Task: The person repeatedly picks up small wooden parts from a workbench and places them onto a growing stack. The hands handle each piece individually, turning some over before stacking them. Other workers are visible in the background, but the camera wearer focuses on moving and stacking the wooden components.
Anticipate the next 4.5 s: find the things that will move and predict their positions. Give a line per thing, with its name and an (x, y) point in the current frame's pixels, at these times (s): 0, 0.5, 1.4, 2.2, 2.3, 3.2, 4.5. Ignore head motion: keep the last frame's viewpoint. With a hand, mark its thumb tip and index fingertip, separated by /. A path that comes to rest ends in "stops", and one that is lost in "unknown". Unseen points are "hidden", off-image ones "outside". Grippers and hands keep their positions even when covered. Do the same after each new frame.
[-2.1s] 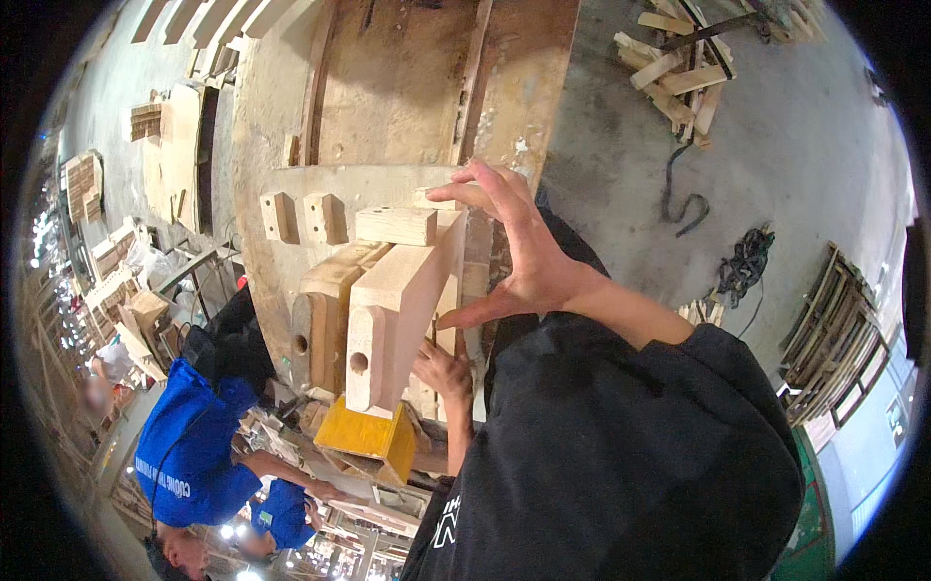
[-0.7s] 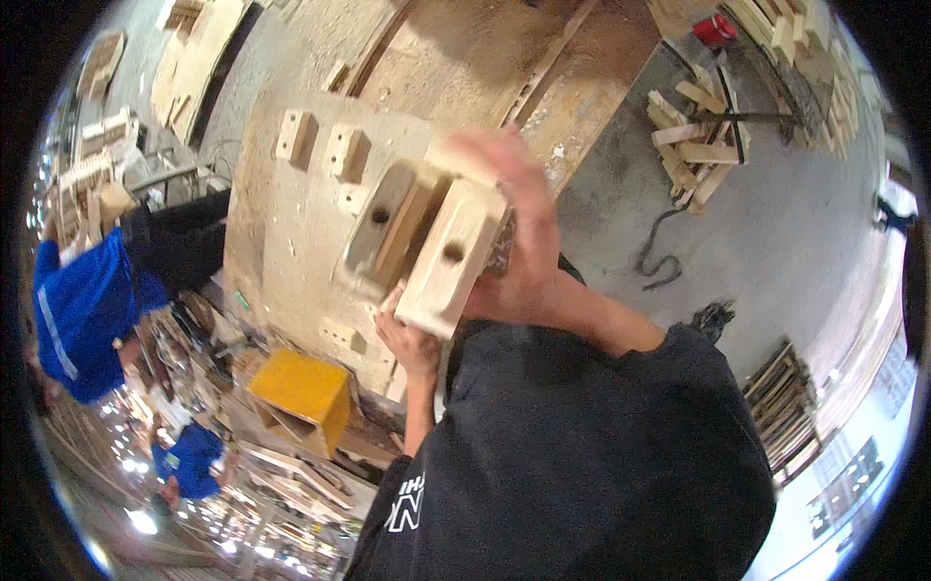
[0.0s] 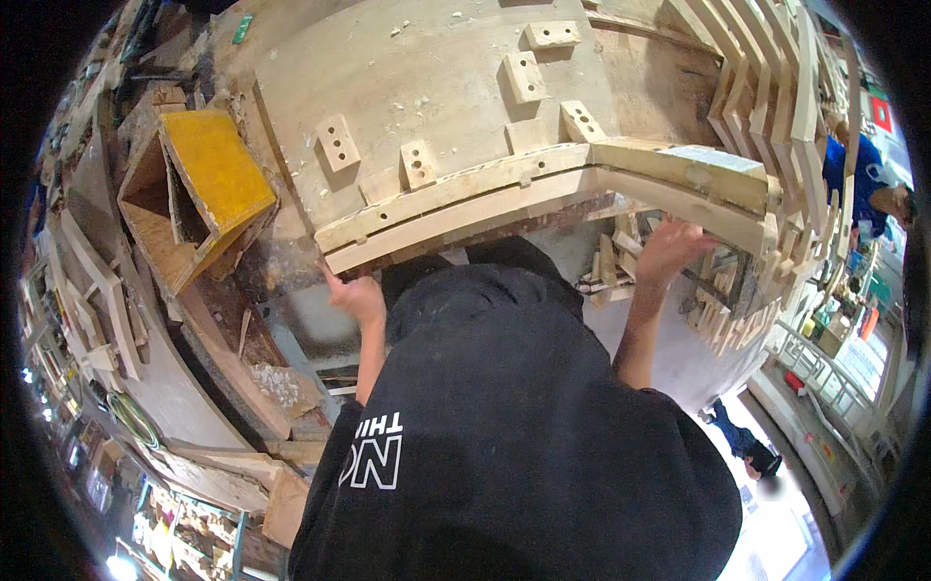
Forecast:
L-shaped wooden frame piece: (545, 196) (532, 206) (757, 164) (559, 39) (553, 51) (482, 88) (473, 84)
left hand: (367, 254)/(321, 249) (338, 268)/(324, 263) unknown
right hand: (697, 228)/(691, 196) (662, 244)/(611, 235) (804, 390)/(793, 296) outside outside (547, 14)/(559, 26) (542, 20)/(553, 7)

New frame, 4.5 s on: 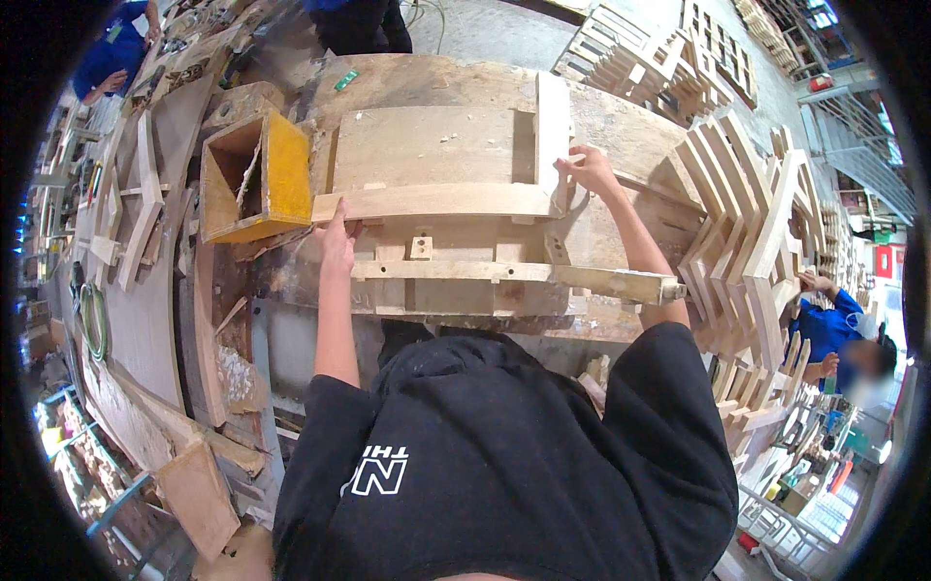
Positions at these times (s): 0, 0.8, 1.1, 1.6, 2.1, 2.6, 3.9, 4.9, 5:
L-shaped wooden frame piece: (487, 199) (528, 146) (790, 154) (777, 333) (821, 257) (791, 242) hidden hidden hidden
L-shaped wooden frame piece: (96, 235) (96, 235) (96, 235) (96, 235) (96, 235) (96, 235) (96, 235) (277, 265) (358, 299)
left hand: (344, 196)/(335, 197) (320, 148)/(319, 136) (302, 0)/outside (758, 51)/(737, 43) (763, 88)/(751, 87) (743, 133)/(716, 127) (165, 309)/(166, 293) (196, 306)/(174, 280) (262, 325)/(254, 295)
right hand: (555, 161)/(569, 152) (635, 120)/(624, 112) (839, 254)/(846, 221) (816, 401)/(816, 387) (808, 343)/(814, 340) (784, 316)/(793, 317) (105, 252)/(107, 209) (206, 267)/(188, 248) (357, 327)/(337, 300)

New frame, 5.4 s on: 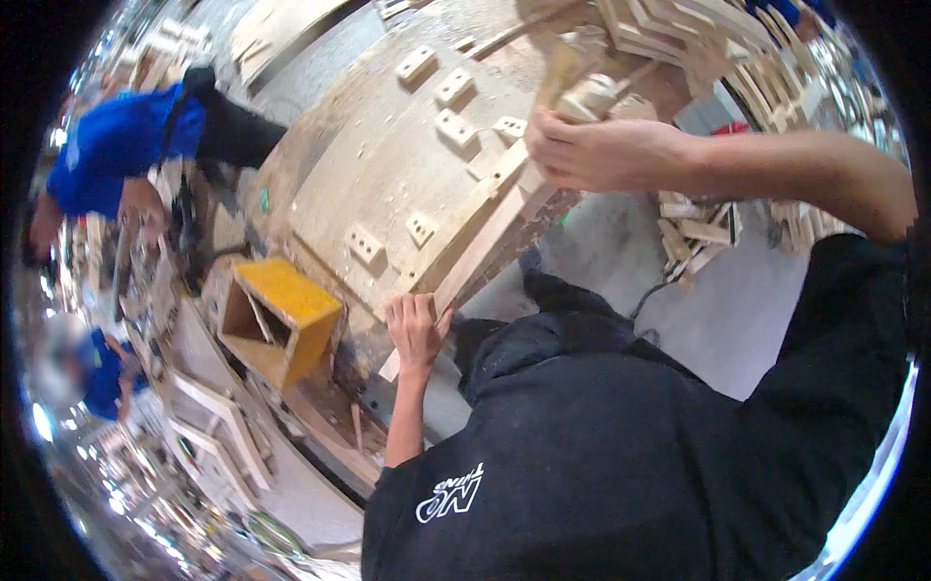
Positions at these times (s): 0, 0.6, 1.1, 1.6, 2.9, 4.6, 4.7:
L-shaped wooden frame piece: (502, 221) (499, 212) (473, 197) (487, 192) (473, 211) hidden hidden
left hand: (449, 308)/(429, 294) (464, 267)/(434, 230) (470, 258)/(449, 213) (477, 254)/(461, 210) (425, 315)/(392, 325) (453, 220)/(431, 210) (450, 235)/(428, 225)
right hand: (583, 154)/(544, 147) (652, 136)/(658, 80) (541, 178)/(567, 139) (548, 162)/(596, 109) (634, 111)/(596, 106) (771, 2)/outside outside

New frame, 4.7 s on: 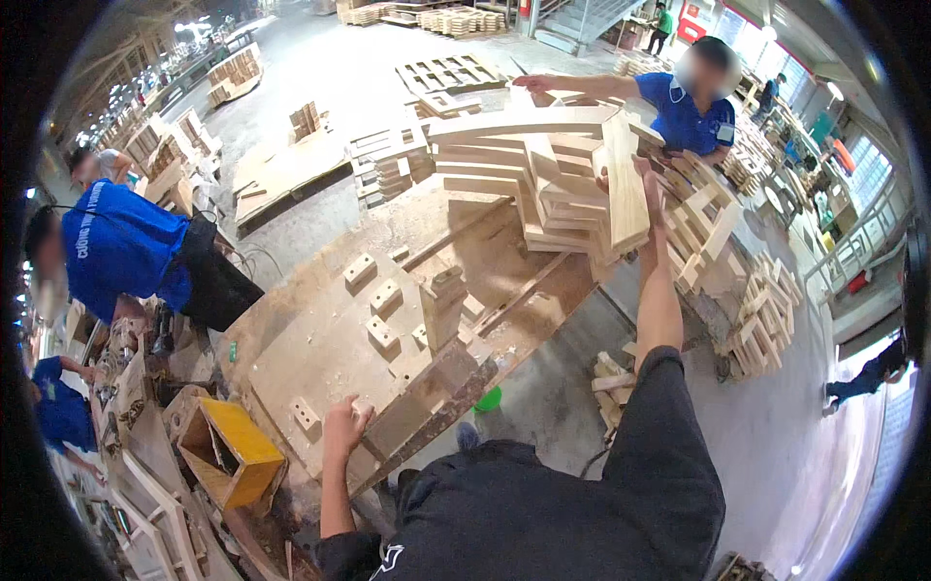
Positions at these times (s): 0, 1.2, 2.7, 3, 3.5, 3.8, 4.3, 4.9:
L-shaped wooden frame piece: hidden hidden (153, 550) (167, 534) (376, 437) (419, 400) (404, 371) (430, 360)
left hand: (374, 412)/(358, 401) (377, 422)/(368, 401) outside outside (380, 474)/(364, 453) (404, 426)/(378, 395) (403, 413)/(378, 387) (411, 414)/(383, 387)
right hand: (636, 159)/(613, 164) (595, 164)/(605, 170) (174, 553)/(189, 547) (170, 514)/(161, 480) (414, 408)/(420, 401) (486, 372)/(463, 355) (455, 365)/(502, 311) (436, 349)/(477, 298)

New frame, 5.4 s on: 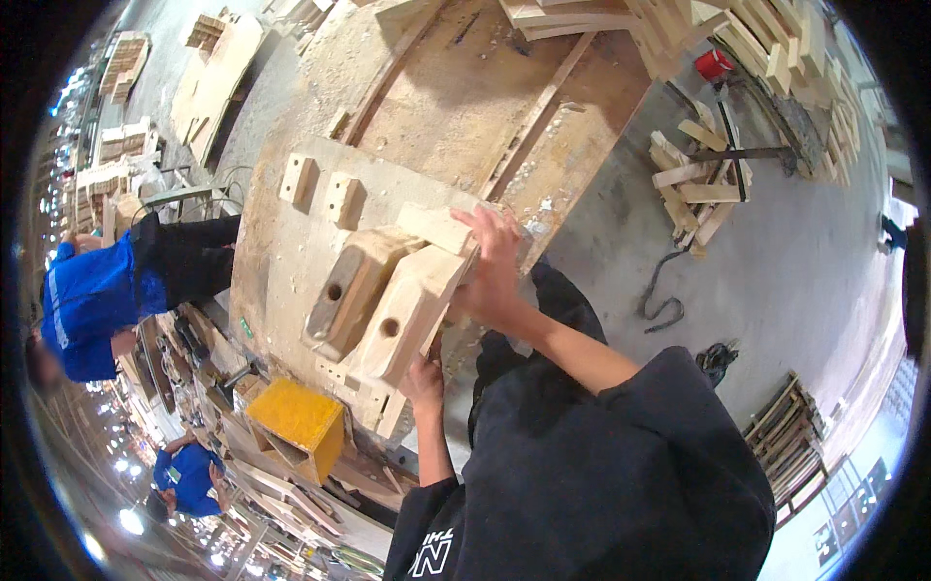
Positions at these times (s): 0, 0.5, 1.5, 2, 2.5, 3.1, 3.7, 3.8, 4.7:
L-shaped wooden frame piece: (422, 298) (447, 305) (404, 348) (398, 443) outside outside hidden hidden hidden
left hand: (439, 338)/(396, 325) (399, 412)/(374, 415) (256, 455)/(260, 422) (49, 307)/(58, 240) (208, 313)/(212, 283) (264, 373)/(264, 357) (349, 424)/(354, 415) (356, 428)/(365, 422) (438, 510)/(442, 508)
right hand: (437, 279)/(471, 210) (490, 280)/(501, 216) (590, 451)/(512, 388) (688, 427)/(670, 466) (753, 132)/(789, 32) outside unknown

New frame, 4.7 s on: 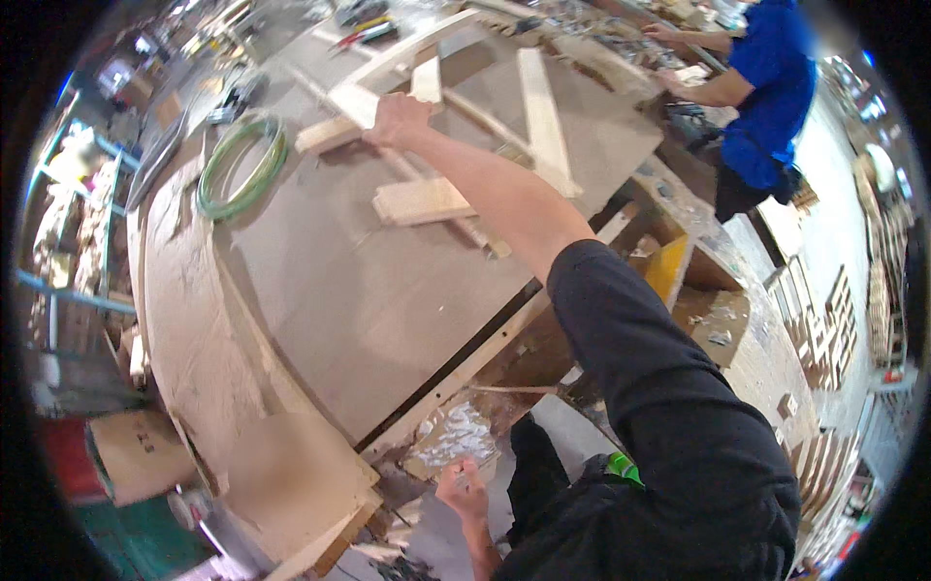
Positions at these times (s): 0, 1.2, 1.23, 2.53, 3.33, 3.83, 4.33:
L-shaped wooden frame piece: (375, 70) (739, 509) (741, 509) (738, 510) (729, 502) (714, 508) (764, 517)
left hand: (467, 459)/(467, 461) (684, 483)/(697, 474) (685, 481)/(699, 472) (690, 479)/(708, 467) (664, 464)/(655, 424) (647, 450)/(629, 433) (723, 397)/(714, 385)
right hand: (374, 135)/(393, 114) (774, 543)/(779, 537) (772, 545)/(783, 540) (774, 530)/(781, 537) (748, 515)/(759, 527) (734, 558)/(712, 544) outside/(757, 567)

